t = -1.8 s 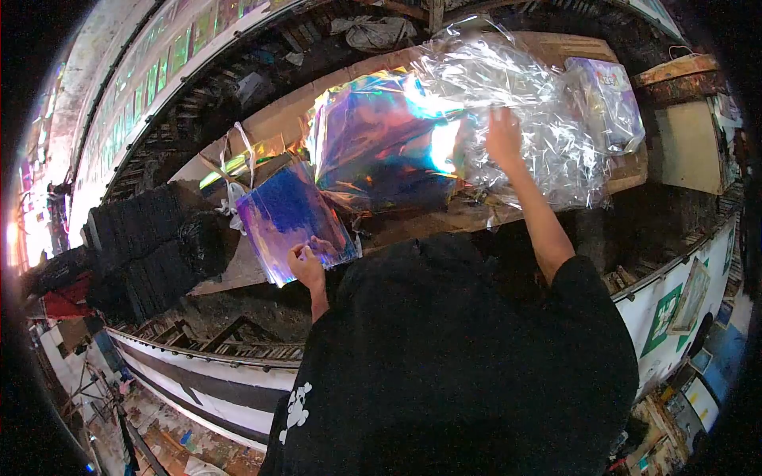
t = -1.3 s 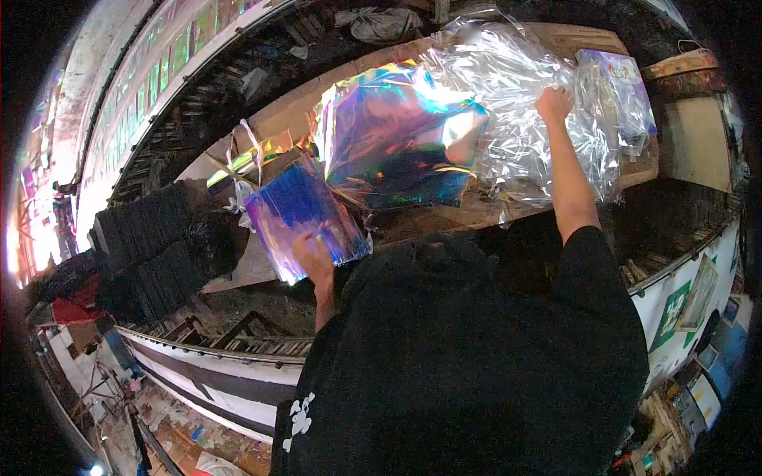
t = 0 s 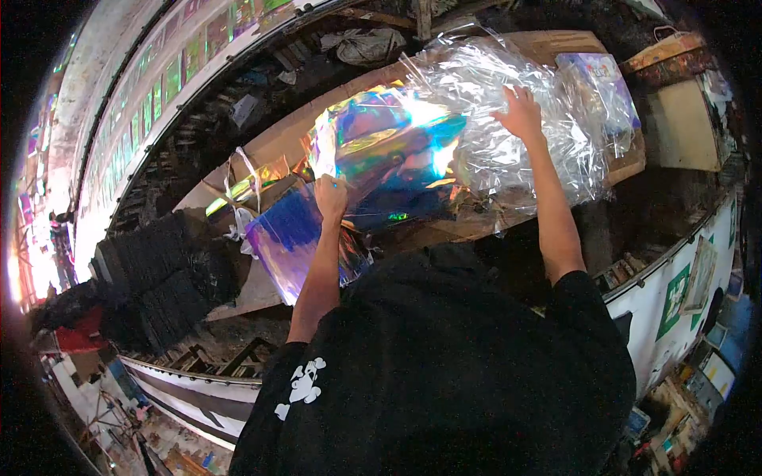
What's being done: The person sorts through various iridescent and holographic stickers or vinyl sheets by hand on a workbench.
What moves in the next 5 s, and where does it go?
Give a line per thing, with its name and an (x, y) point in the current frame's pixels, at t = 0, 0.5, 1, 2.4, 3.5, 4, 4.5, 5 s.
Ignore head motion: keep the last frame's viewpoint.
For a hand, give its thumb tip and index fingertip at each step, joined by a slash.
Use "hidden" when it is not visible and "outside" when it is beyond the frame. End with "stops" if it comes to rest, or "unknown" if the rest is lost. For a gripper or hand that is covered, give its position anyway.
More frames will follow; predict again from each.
iridescent film sheet: (387, 155) (372, 168) stops
iridescent film sheet: (298, 242) (298, 242) (302, 244) (272, 256) (267, 238) (262, 236) stops
clear plastic film: (533, 137) (516, 127) stops
left hand: (342, 177)/(332, 178) (322, 249)/(293, 250) (291, 268)/(273, 280) (253, 279)/(254, 270) (241, 267)/(235, 249) (236, 268)/(233, 263) (239, 271)/(241, 265) (240, 272)/(241, 260)
right hand: (493, 111)/(509, 85) (493, 138)/(496, 125) (354, 255)/(362, 245) (278, 313)/(262, 278) (255, 268)/(254, 262) (249, 257)/(252, 254) (246, 269)/(242, 265) (248, 266)/(243, 258)

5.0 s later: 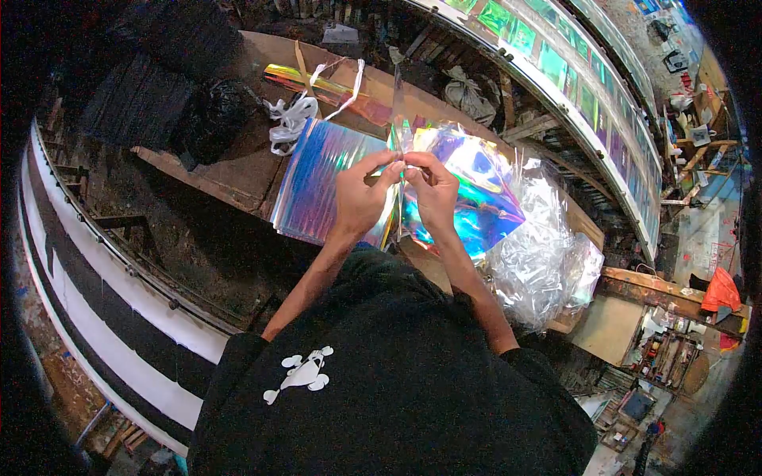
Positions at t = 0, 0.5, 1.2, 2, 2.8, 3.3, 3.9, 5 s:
iridescent film sheet: (398, 161) (397, 157) (438, 177) (437, 214) (471, 215) (504, 203) (521, 262) (502, 214)
iridescent film sheet: (319, 181) (319, 181) (361, 162) (334, 176) stops
left hand: (399, 167)/(396, 157) (391, 164)/(387, 160) (309, 160)/(314, 158) (456, 215)/(452, 184) (491, 182)/(462, 206) (488, 196)/(477, 188) (505, 223)/(493, 229) (446, 196)/(434, 205)
right hand: (406, 170)/(406, 158) (404, 166)/(402, 159) (481, 151)/(481, 153) (436, 201)/(441, 188) (485, 187)/(489, 191) (511, 172)/(520, 173) (505, 230)/(507, 227) (577, 268)/(578, 269)

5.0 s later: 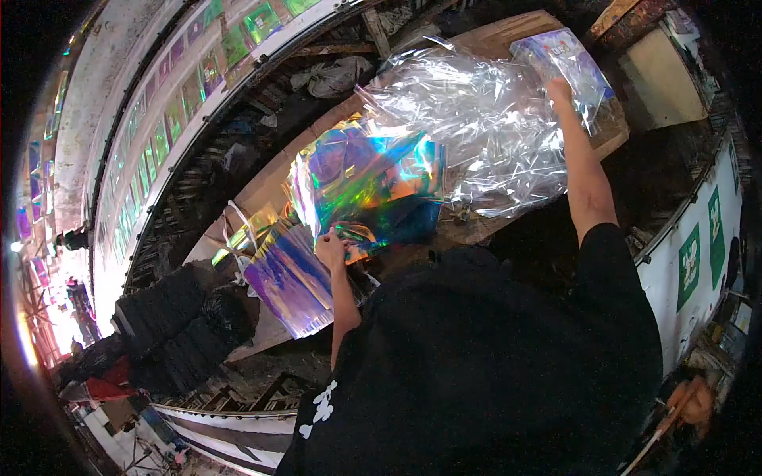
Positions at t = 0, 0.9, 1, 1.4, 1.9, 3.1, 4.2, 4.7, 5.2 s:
iridescent film sheet: (367, 190) (349, 217) stops
iridescent film sheet: (292, 276) (295, 280) (293, 282) (277, 291) (259, 313) (209, 358) (213, 288) (224, 234) (217, 350)
rippled iridescent film sheet: hidden hidden hidden hidden hidden hidden (272, 278) (305, 275) (299, 279)
clear plastic film: (494, 125) (473, 129) (467, 127) (418, 175) stops
left hand: (332, 226)/(336, 239) (332, 285)/(298, 285) (324, 286)/(294, 285) (274, 293)/(268, 302) (232, 320)/(237, 326) (221, 322)/(220, 333) (219, 327)/(213, 327) (287, 333)/(280, 340) (226, 313)/(212, 302)
right hand: (545, 83)/(550, 81) (494, 79)/(490, 68) (484, 71)/(482, 59) (337, 233)/(317, 216) (250, 290)/(249, 286) (207, 330)/(210, 321) (192, 247)/(194, 253) (202, 211)/(207, 216) (208, 325)/(203, 314)

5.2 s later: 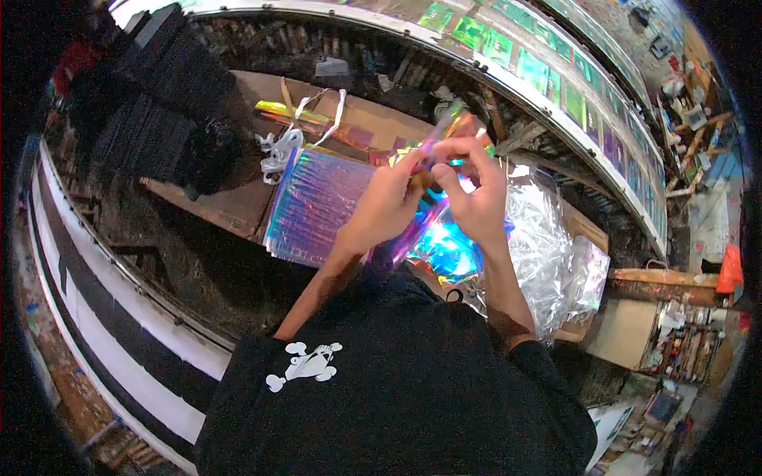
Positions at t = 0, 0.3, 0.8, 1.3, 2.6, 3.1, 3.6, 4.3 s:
iridescent film sheet: (429, 196) (414, 220) (424, 216) (439, 173) (464, 221) stops
clear plastic film: hidden hidden hidden hidden (555, 268) (543, 282) (546, 265) (552, 268)
left hand: (425, 178)/(430, 155) (421, 147)/(415, 169) (435, 119)/(426, 153) (456, 176)/(442, 165) (415, 201)/(406, 206) (367, 211)/(356, 210) (541, 272)/(538, 245) (458, 240)/(450, 238)
right hand: (435, 167)/(439, 155) (437, 185)/(439, 182) (459, 157)/(466, 167) (496, 141)/(508, 145) (597, 265)/(596, 265) (568, 276)/(568, 280) (528, 211)/(524, 209) (569, 276)/(579, 274)

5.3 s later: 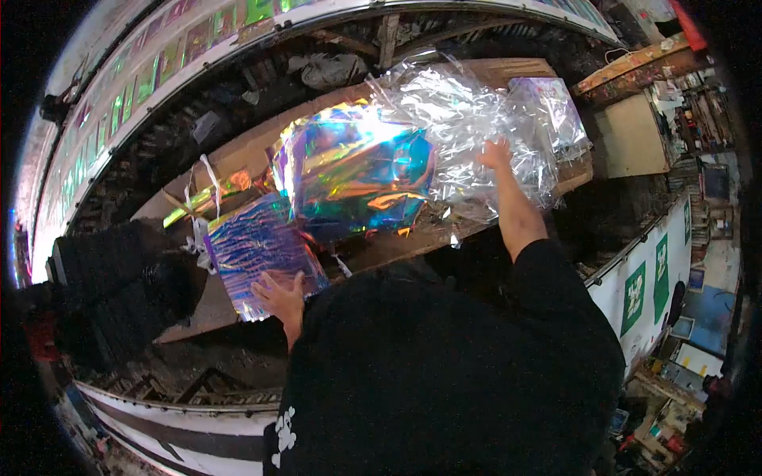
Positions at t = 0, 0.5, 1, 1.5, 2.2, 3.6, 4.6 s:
rippled iridescent film sheet: (264, 256) (263, 252) (229, 248) (249, 223) (256, 231) (305, 216) (317, 217)
left hand: (302, 276)/(264, 272) (288, 272)/(263, 267) (220, 262)/(220, 269) (192, 255)/(170, 240) (138, 231)/(159, 231) (224, 212)/(236, 208) (270, 197)/(275, 204)
right hand: (480, 155)/(487, 136) (475, 153)/(480, 148) (271, 263)/(263, 236) (225, 243)/(228, 241) (157, 219)/(169, 220) (242, 212)/(240, 204) (287, 200)/(285, 207)

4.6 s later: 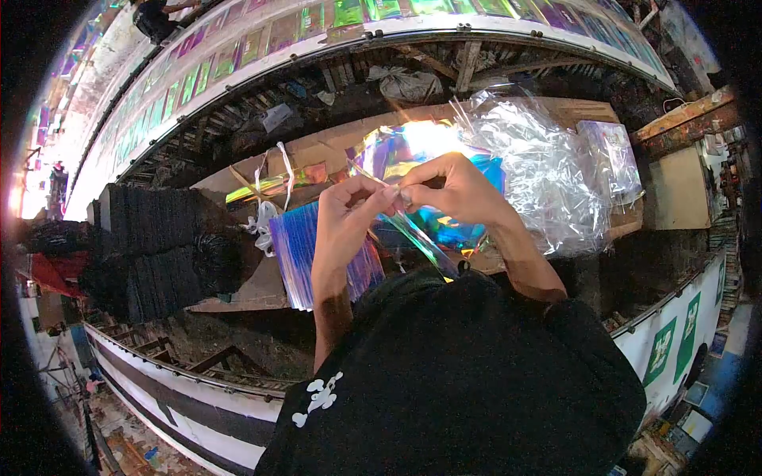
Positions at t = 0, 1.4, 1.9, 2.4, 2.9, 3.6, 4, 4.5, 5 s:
rippled iridescent film sheet: (405, 220) (397, 219) (394, 219) (430, 211) (441, 186) stops
clear plastic film: hidden hidden hidden hidden (514, 187) (531, 187) (558, 184) (593, 184) (592, 189)
left hand: (392, 189)/(391, 197) (386, 189)/(384, 195) (384, 188)/(380, 190) (405, 187)/(402, 196) (397, 194)/(395, 201) (386, 207)/(382, 216) stops
right hand: (408, 195)/(401, 202) (393, 198)/(391, 200) (395, 201)/(391, 200) (418, 187)/(422, 191) (546, 164)/(544, 168) (518, 186)/(515, 181) (557, 180)/(557, 173) (577, 169)/(578, 161) (590, 179)/(593, 178)

